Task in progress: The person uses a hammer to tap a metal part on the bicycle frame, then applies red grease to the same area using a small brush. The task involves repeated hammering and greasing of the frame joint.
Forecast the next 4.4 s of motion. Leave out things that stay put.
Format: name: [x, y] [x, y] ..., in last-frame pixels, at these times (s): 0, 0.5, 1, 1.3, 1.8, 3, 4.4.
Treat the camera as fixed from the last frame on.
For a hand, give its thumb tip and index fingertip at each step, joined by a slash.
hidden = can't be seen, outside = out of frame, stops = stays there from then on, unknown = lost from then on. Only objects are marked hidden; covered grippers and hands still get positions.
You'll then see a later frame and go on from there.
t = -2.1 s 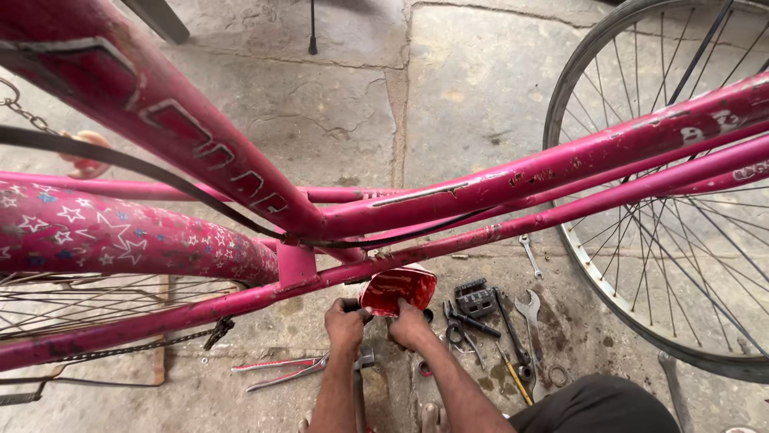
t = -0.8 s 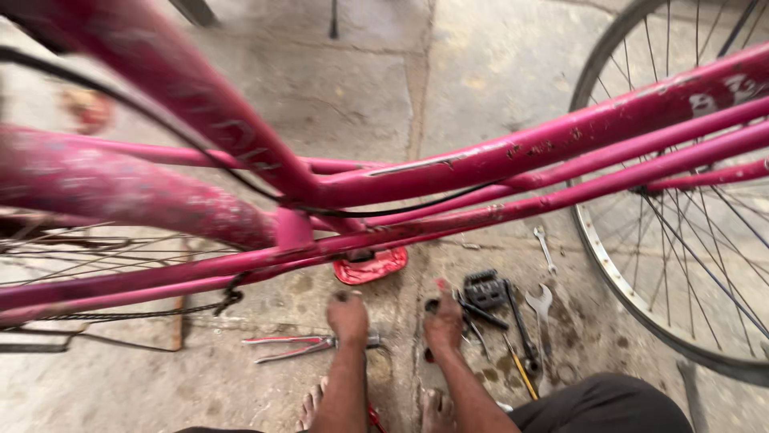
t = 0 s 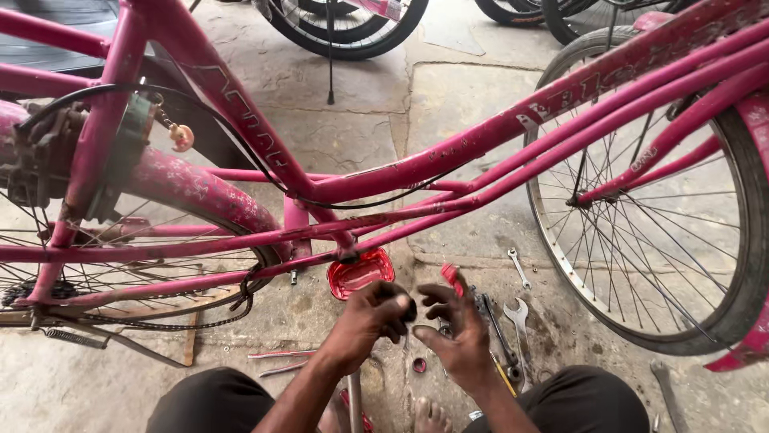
small black bearing cup: [407, 309] [404, 290] [400, 294] [406, 307] [410, 307] [402, 289] [398, 285]
left hand: [405, 299]/[406, 297] [397, 290]/[402, 274] [393, 289]/[399, 278] [397, 298]/[408, 289] [400, 299]/[411, 296] [397, 296]/[401, 275] [391, 298]/[392, 274]
right hand: [422, 331]/[430, 290] [423, 321]/[418, 288] [435, 325]/[424, 312] [434, 325]/[438, 294] [423, 328]/[422, 297] [427, 322]/[427, 283] [415, 340]/[433, 282]

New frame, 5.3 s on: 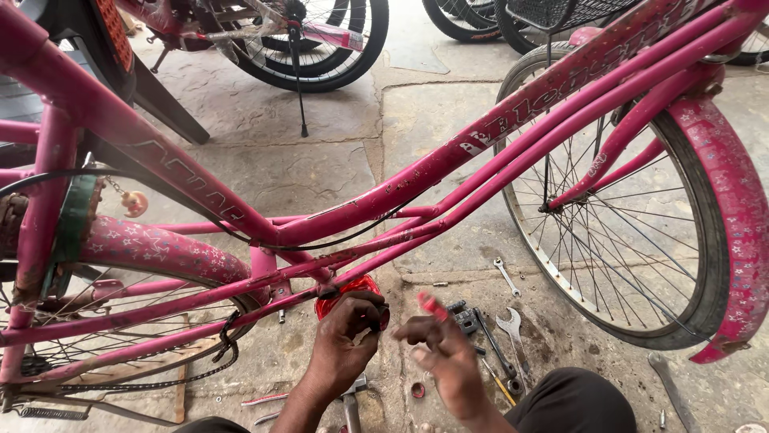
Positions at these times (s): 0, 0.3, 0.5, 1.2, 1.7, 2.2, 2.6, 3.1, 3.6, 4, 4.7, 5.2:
red plastic grease tub: [348, 292] [348, 292] [348, 292] [348, 292] [348, 292] [348, 292] [348, 292] [348, 292] [348, 292] [348, 292] [348, 292] [357, 309]
small black bearing cup: [380, 318] [371, 319] [379, 357] [394, 334] [404, 319] stops
left hand: [378, 336]/[375, 317] [375, 330]/[374, 307] [374, 367]/[377, 351] [331, 331]/[341, 323] [299, 303]/[303, 299] [306, 302]/[310, 297] [304, 303]/[308, 300] [301, 295]/[304, 278] [306, 306]/[310, 301] [309, 316]/[307, 304] [335, 332]/[334, 341] [344, 320]/[341, 325]
right hand: [416, 351]/[424, 296] [413, 353]/[415, 302] [452, 323]/[450, 289] [414, 350]/[402, 314] [366, 327]/[347, 289] [367, 331]/[359, 313] [356, 253]/[349, 247] [364, 251]/[342, 242] [363, 340]/[359, 310] [357, 333]/[348, 322] [394, 340]/[376, 312] [398, 346]/[385, 316]

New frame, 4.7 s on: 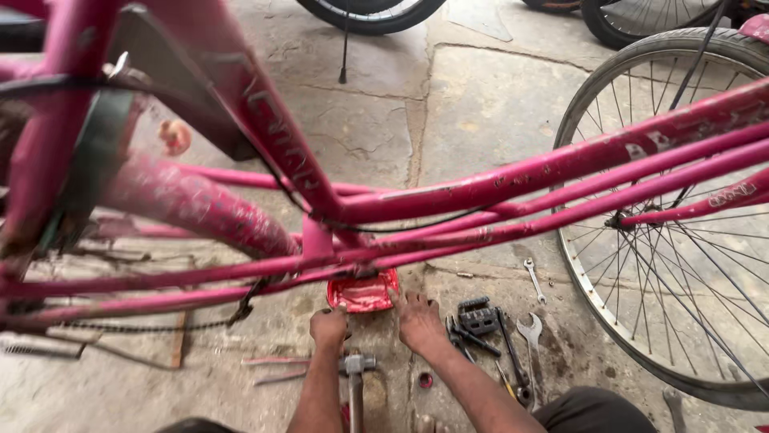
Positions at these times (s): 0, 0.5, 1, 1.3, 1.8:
red plastic grease tub: [363, 290] [385, 289] [409, 292] [454, 308] [439, 316]
left hand: [345, 301]/[341, 309] [357, 290]/[353, 294] [375, 276]/[369, 289] [399, 274]/[399, 284] [391, 271]/[383, 280]
right hand: [405, 320]/[390, 288] [407, 326]/[398, 294] [445, 362]/[418, 334] [474, 345]/[466, 297] [491, 376]/[470, 343]

